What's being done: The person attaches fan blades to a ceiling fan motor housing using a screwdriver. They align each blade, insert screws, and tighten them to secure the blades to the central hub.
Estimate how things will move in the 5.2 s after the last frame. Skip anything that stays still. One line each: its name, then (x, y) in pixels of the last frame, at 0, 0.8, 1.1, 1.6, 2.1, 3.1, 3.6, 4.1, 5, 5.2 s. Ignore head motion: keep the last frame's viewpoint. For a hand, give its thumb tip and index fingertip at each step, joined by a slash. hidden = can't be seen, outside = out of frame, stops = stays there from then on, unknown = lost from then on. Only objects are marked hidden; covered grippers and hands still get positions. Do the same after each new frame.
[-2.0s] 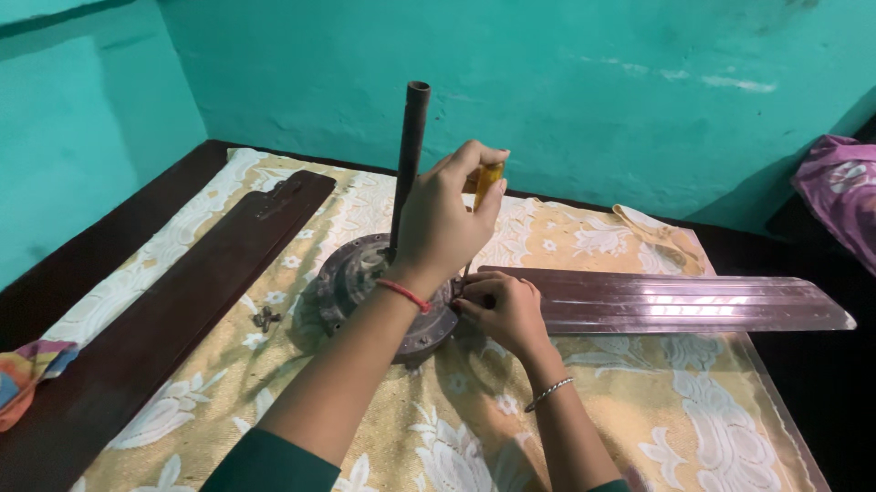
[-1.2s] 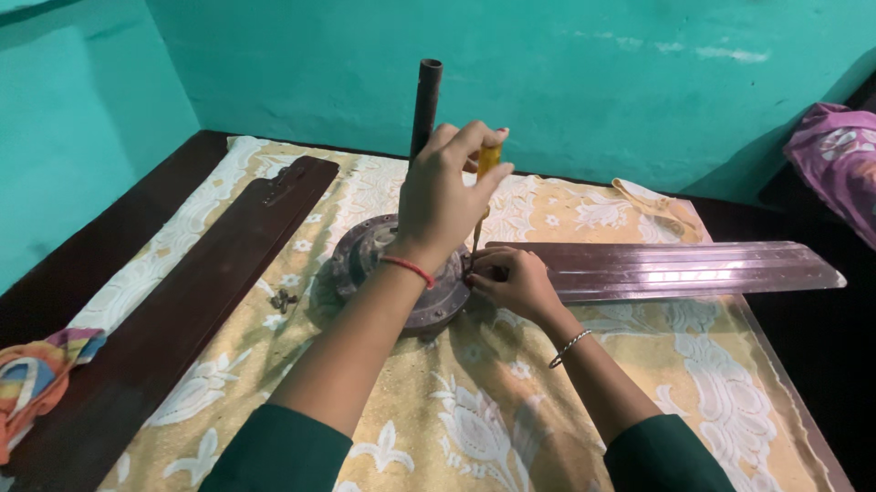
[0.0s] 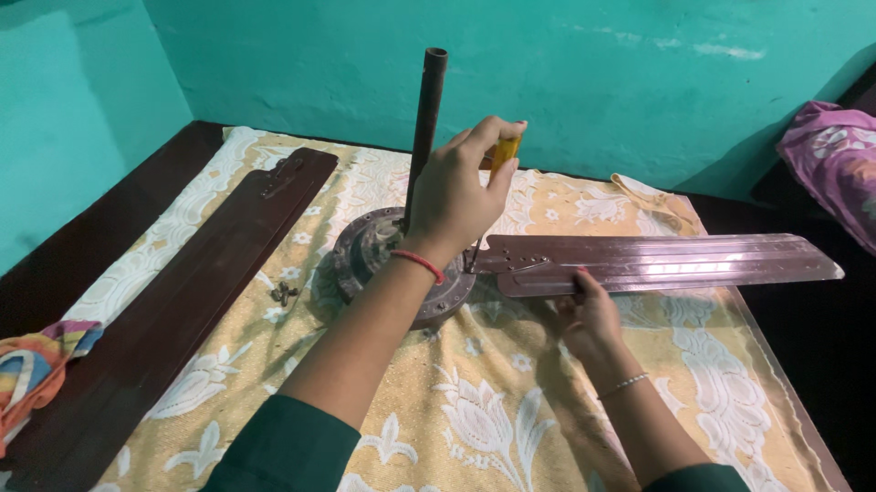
left hand: (518, 157)/(521, 127) (529, 142)/(511, 128) (525, 137)/(514, 129) (530, 148)/(520, 135) (523, 143)/(504, 139) (518, 141)/(507, 131) (525, 150)/(515, 131) (526, 147)/(520, 131) (532, 154)/(530, 129) (526, 151)/(526, 126)
right hand: (579, 272)/(573, 276) (549, 267)/(546, 272) stops

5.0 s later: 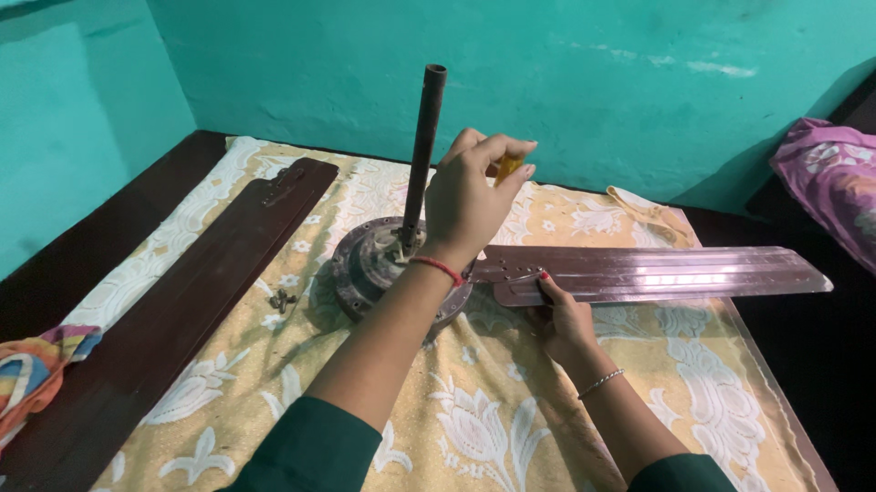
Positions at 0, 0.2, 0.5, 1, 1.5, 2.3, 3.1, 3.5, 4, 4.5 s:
left hand: (530, 168)/(529, 143) (525, 165)/(525, 140) (518, 161)/(501, 141) (526, 169)/(515, 143) (524, 172)/(522, 145) (521, 168)/(519, 137) (531, 163)/(531, 148) (520, 161)/(516, 145) (511, 169)/(503, 143) (508, 162)/(503, 141)

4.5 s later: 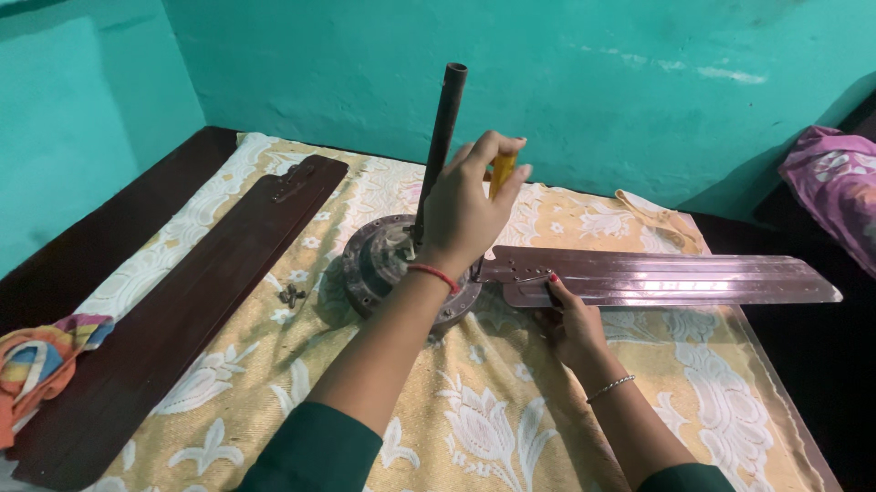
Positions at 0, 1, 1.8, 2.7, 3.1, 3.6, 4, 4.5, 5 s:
yellow-handled screwdriver: (495, 189) (504, 194) (504, 192) (507, 192) (503, 192) (498, 189) (504, 191) (510, 194) (515, 197)
left hand: (521, 166)/(517, 146) (533, 171)/(531, 153) (536, 174)/(530, 154) (538, 175)/(542, 149) (533, 172)/(529, 144) (525, 165)/(518, 143) (533, 164)/(536, 148) (545, 166)/(537, 159) (550, 177)/(546, 166)

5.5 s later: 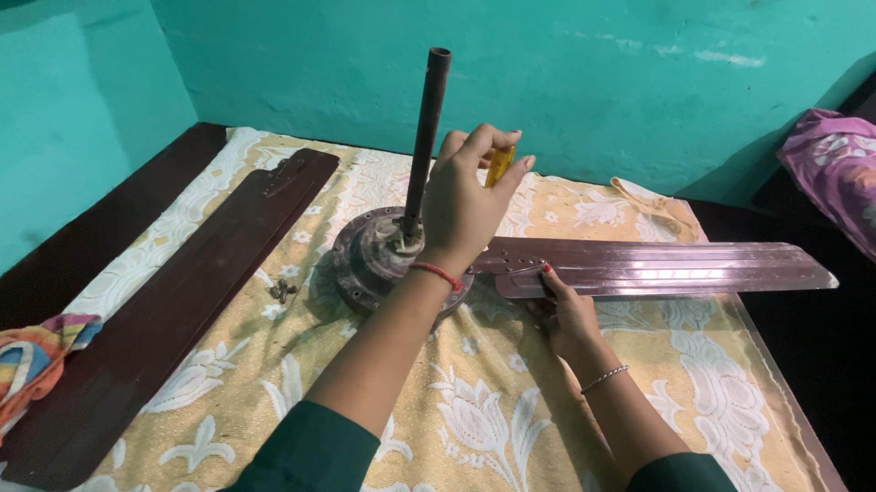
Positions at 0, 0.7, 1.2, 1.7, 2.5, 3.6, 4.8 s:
yellow-handled screwdriver: (491, 184) (494, 185) (487, 183) (486, 179) (495, 195) (483, 211) (480, 213)
brown fan blade: (657, 269) (657, 269) (659, 269) (660, 270) (630, 269) stops
left hand: (525, 161)/(510, 142) (524, 155)/(526, 137) (515, 154)/(503, 126) (514, 154)/(512, 117) (500, 217)/(489, 199) (486, 231)/(483, 230) (485, 236)/(476, 236)
right hand: (547, 270)/(541, 278) (548, 270)/(542, 278) (549, 271)/(542, 278) (548, 273)/(542, 281) (483, 170)/(479, 161) (484, 210)/(493, 190) (460, 178)/(500, 176)

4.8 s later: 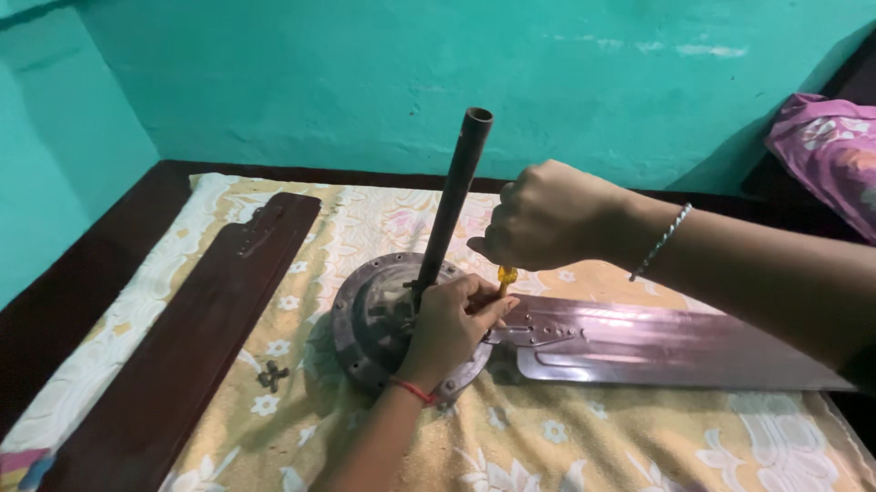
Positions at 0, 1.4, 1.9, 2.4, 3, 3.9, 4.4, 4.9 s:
yellow-handled screwdriver: (506, 277) (521, 281) (511, 278) (526, 282) (520, 281) (605, 268) (544, 392) (505, 421)
brown fan blade: (677, 347) (677, 347) (677, 347) (677, 347) (677, 347) (677, 347) (677, 347) (725, 319)
left hand: (513, 300)/(500, 300) (521, 298)/(509, 300) (514, 295)/(493, 283) (444, 247)/(440, 248) (446, 250)/(440, 248) (432, 263)/(423, 250) (429, 311)/(409, 275) (434, 302)/(411, 282)
right hand: (481, 243)/(529, 237) (533, 273)/(547, 251) (517, 280)/(544, 251) (543, 280)/(534, 278) (525, 283)/(524, 275) (644, 294)/(623, 268) (564, 428)/(548, 401) (568, 345)/(553, 364)

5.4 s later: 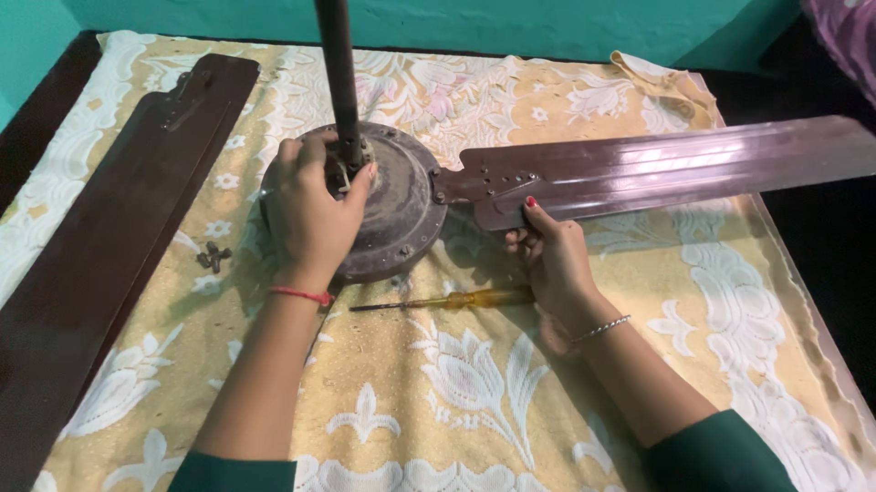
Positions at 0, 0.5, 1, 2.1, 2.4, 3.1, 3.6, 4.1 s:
fan motor housing with downrod: (356, 200) (348, 197) (347, 200) (348, 192) (349, 188) (365, 192) (373, 193) (387, 201)
brown fan blade: (664, 168) (653, 155) (636, 119) (509, 41) (499, 3) (427, 1) outside outside
left hand: (370, 168)/(338, 144) (372, 180)/(326, 131) (353, 171)/(312, 141) (372, 176)/(330, 150) (362, 171)/(331, 146) (283, 173)/(265, 159) (282, 177)/(275, 167) (305, 188)/(290, 188)
right hand: (531, 203)/(518, 220) (528, 198)/(519, 220) (540, 191)/(534, 187) (486, 123)/(473, 147) (472, 112)/(467, 129) (443, 195)/(435, 172) (453, 173)/(441, 175) (454, 151)/(445, 174)

